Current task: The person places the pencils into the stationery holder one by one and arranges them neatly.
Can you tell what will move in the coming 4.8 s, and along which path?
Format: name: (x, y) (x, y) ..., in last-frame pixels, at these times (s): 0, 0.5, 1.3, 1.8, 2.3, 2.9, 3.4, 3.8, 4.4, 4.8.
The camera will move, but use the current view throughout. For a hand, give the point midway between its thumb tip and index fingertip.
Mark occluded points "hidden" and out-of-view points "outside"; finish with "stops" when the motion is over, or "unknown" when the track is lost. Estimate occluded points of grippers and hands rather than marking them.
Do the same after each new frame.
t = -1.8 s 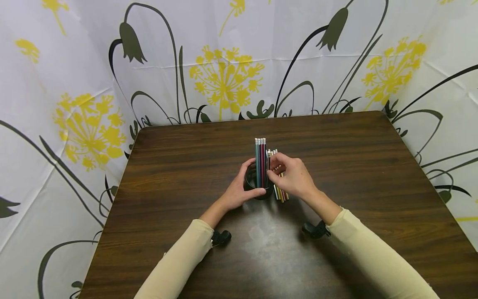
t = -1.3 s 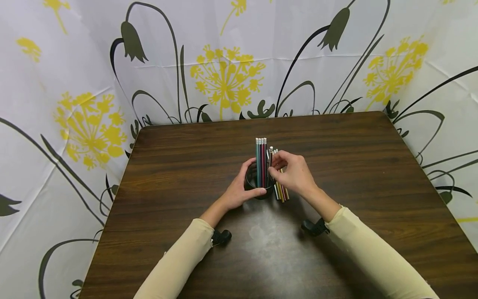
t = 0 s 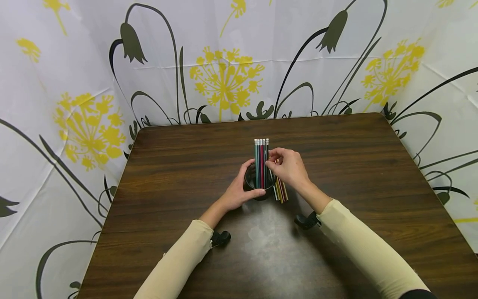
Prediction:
yellow pencil: hidden hidden (282, 175) (282, 175) (283, 176) (288, 178) (291, 166) (287, 145) (263, 160) (258, 170)
right hand: (258, 159) (257, 159) (272, 156) (271, 164) (271, 167) (275, 168) (279, 154) (277, 133) (254, 153) (248, 166)

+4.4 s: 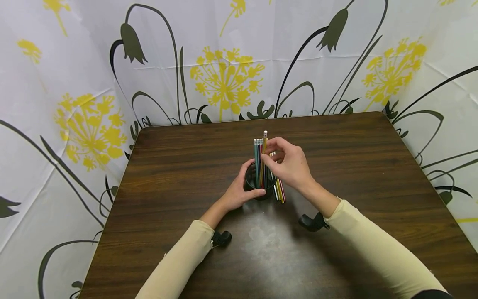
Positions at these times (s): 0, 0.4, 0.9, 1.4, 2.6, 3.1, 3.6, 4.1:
yellow pencil: (263, 159) (258, 170) (256, 171) (255, 169) (254, 164) stops
right hand: (254, 153) (248, 165) (247, 169) (246, 167) (245, 160) (245, 160) (265, 145) (267, 163)

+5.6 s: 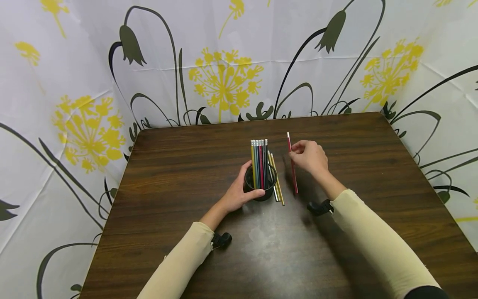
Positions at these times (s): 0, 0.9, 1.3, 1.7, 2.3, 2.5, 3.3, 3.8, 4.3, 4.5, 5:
red pencil: (293, 164) (269, 159) (269, 167) (269, 168) (269, 166) stops
right hand: (281, 151) (261, 151) (260, 163) (260, 164) (261, 163) (261, 161) (258, 159) (258, 158) (268, 153) (270, 161) (266, 166)

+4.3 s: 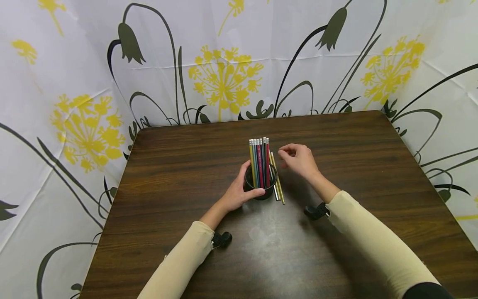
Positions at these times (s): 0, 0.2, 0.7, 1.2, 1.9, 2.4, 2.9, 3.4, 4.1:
yellow pencil: (278, 178) (278, 178) (277, 179) (283, 184) (289, 165) (288, 143) (269, 159) (267, 169) (265, 167)
right hand: (268, 152) (270, 160) (266, 165) (271, 169) (279, 150) (280, 130) (261, 150) (257, 162) (255, 162)

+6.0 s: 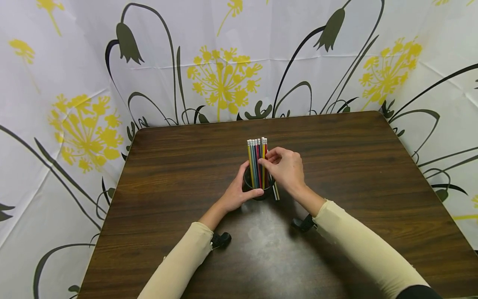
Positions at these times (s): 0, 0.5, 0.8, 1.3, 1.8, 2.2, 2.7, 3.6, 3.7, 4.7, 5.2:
yellow pencil: (276, 190) (276, 190) (276, 190) (276, 190) (277, 178) (283, 179) (286, 158) (267, 156) (265, 160) (260, 169) (260, 166)
right hand: (254, 159) (267, 148) (263, 159) (262, 166) (268, 167) (273, 168) (279, 145) (258, 148) (256, 153) (251, 165) (251, 163)

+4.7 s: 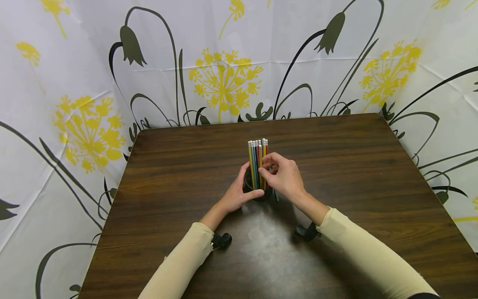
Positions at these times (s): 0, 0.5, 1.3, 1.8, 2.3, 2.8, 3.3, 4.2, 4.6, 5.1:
teal pencil: (276, 195) (276, 195) (276, 195) (276, 195) (276, 195) (276, 195) (273, 178) (284, 144) hidden hidden
right hand: (252, 166) (252, 164) (252, 162) (252, 163) (262, 151) (263, 164) (262, 167) (278, 137) (265, 136) (251, 163)

